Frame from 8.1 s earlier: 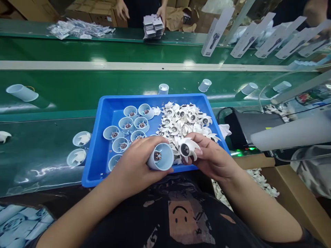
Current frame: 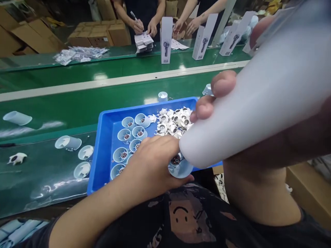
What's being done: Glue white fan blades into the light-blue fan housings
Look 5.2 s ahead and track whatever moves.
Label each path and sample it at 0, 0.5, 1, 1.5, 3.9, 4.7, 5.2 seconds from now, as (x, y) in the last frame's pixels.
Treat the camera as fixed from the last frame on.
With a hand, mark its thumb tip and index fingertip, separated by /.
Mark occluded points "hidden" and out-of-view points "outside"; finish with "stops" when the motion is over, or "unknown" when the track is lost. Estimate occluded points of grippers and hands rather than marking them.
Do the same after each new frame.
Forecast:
light-blue fan housing: (180, 165) (188, 167) (139, 149) (133, 156) (149, 100) stops
light-blue fan housing: (142, 121) (142, 121) (142, 121) (142, 121) (127, 113) (186, 166) (170, 157)
white glue dispenser with green cap: (264, 103) (268, 112) (270, 116) (270, 116) (278, 119) (267, 112) (271, 116)
white fan blade: hidden hidden hidden (183, 128) (149, 99) stops
left hand: (185, 174)/(183, 159) (190, 176)/(186, 155) (149, 158)/(145, 138) (144, 162)/(142, 145) (132, 121)/(125, 107) (203, 179)/(195, 156) (180, 173)/(174, 140)

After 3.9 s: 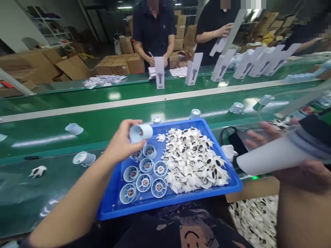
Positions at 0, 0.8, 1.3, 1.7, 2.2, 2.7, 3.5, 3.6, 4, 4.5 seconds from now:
light-blue fan housing: (141, 133) (199, 193) (181, 180) (155, 164) (153, 167) (161, 182) (165, 185) (165, 185) (158, 181) (138, 118)
white glue dispenser with green cap: (287, 150) (270, 150) (276, 152) (270, 150) stops
white fan blade: hidden hidden hidden hidden (190, 176) (181, 173) (165, 185) (165, 185) (158, 181) (137, 116)
left hand: (146, 141)/(140, 128) (217, 208)/(208, 182) (192, 198)/(185, 163) (159, 170)/(157, 152) (160, 174)/(157, 153) (171, 193)/(168, 168) (174, 185)/(169, 172) (174, 185)/(169, 172) (172, 184)/(164, 168) (144, 122)/(139, 112)
right hand: (301, 157)/(286, 125) (302, 111)/(246, 89) (321, 136)/(265, 101) unknown

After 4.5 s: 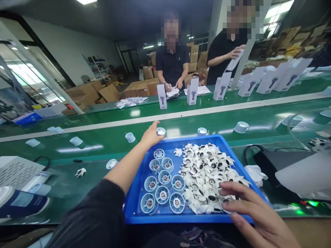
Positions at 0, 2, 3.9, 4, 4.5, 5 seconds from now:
light-blue fan housing: (161, 132) (179, 137) stops
light-blue fan housing: (130, 137) (141, 168) (167, 180) (166, 182) stops
white glue dispenser with green cap: (305, 176) outside (287, 167) stops
white fan blade: (161, 131) (179, 135) stops
white fan blade: hidden hidden hidden hidden (227, 189) (221, 185)
left hand: (164, 136)/(160, 127) (124, 162)/(141, 156) (178, 188)/(171, 172) (178, 188)/(171, 172) (179, 193)/(174, 176) (179, 192)/(170, 172)
right hand: (235, 212)/(226, 207) outside/(289, 140) unknown

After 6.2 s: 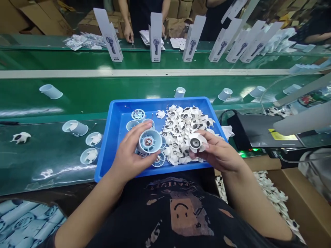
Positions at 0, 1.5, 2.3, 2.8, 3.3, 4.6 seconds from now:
light-blue fan housing: (149, 142) (175, 146) (151, 91) (193, 91) stops
light-blue fan housing: (138, 115) (138, 115) (138, 115) (137, 115) (139, 114) outside
white glue dispenser with green cap: (304, 120) (304, 120) hidden hidden (322, 103) hidden
white fan blade: (197, 143) (179, 144) (151, 88) (194, 89) stops
left hand: (158, 148)/(154, 128) (184, 157)/(182, 134) (152, 93)/(149, 89) (139, 116)/(133, 115) (148, 113)/(135, 114) outside
right hand: (197, 145)/(189, 139) (188, 158)/(179, 143) (207, 170)/(200, 162) unknown

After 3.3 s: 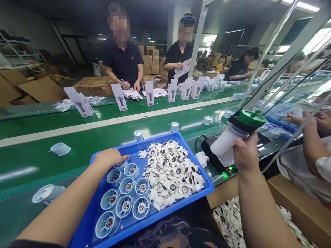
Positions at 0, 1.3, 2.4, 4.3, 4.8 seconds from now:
light-blue fan housing: (121, 163) (221, 199) (239, 221) (177, 194) (148, 191)
white glue dispenser with green cap: (234, 134) (257, 149) (245, 157) hidden hidden
left hand: (130, 158)/(118, 163) outside/(232, 180) outside/(248, 192) (190, 207)/(188, 179) (158, 201)/(154, 178)
right hand: (233, 136)/(241, 125) (300, 142)/(230, 123) (297, 158)/(219, 122) unknown

